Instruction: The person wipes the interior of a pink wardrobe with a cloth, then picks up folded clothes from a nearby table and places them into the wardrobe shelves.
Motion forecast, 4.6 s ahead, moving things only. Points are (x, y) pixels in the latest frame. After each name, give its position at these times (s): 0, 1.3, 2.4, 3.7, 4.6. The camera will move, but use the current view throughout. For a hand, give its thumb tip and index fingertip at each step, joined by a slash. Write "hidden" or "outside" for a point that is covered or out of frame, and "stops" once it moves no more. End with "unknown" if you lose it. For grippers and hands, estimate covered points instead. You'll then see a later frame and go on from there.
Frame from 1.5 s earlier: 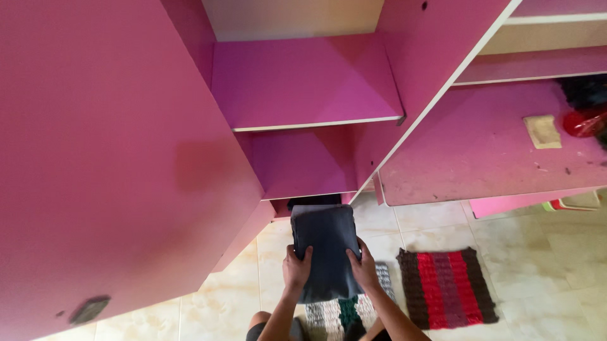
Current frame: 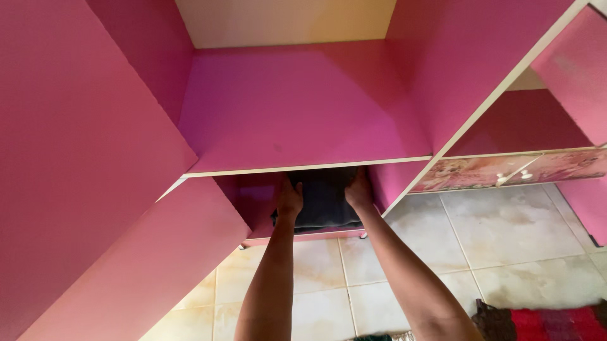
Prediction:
folded dark gray garment: (323, 194) (324, 196) (324, 202) (341, 212) (341, 212)
left hand: (301, 181)/(284, 169) (319, 205)/(304, 181) (313, 232)/(280, 208) (347, 246)/(353, 224) outside
right hand: (350, 185)/(363, 160) (329, 210)/(345, 180) (350, 244)/(347, 215) (370, 241)/(369, 228) outside

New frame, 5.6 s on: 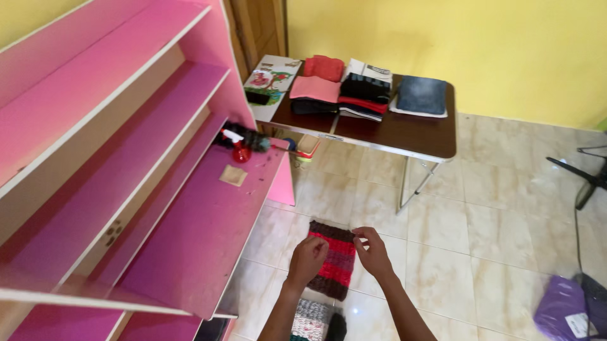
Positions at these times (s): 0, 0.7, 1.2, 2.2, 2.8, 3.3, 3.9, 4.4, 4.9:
folded blue jeans: (421, 95) (421, 95) (421, 95) (421, 95) (439, 116) (441, 118) (446, 99) (443, 64) (391, 62)
left hand: (327, 246)/(326, 246) (387, 178)/(386, 179) (396, 135)/(392, 137) (429, 126)/(424, 115) (423, 124)/(410, 125) (426, 131)/(411, 120) (436, 112)/(428, 104) (434, 74)/(430, 65) (391, 69)/(384, 57)
right hand: (355, 241)/(354, 233) (411, 192)/(410, 188) (421, 146)/(419, 146) (461, 124)/(464, 119) (457, 131)/(464, 136) (459, 137)/(467, 137) (453, 116)/(459, 109) (455, 77)/(458, 69) (410, 72)/(407, 62)

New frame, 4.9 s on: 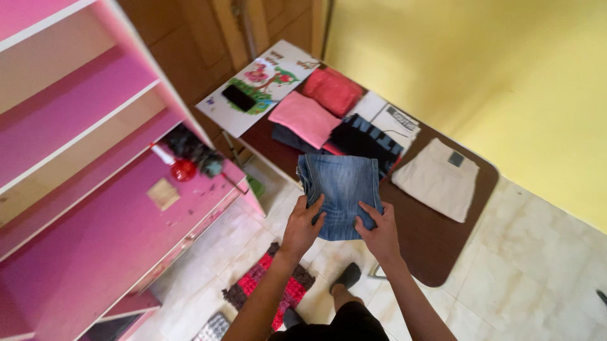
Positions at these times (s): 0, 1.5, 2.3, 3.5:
folded blue jeans: (341, 195) outside outside outside
left hand: (324, 217)/(322, 197) outside outside outside
right hand: (356, 221)/(360, 206) outside outside outside

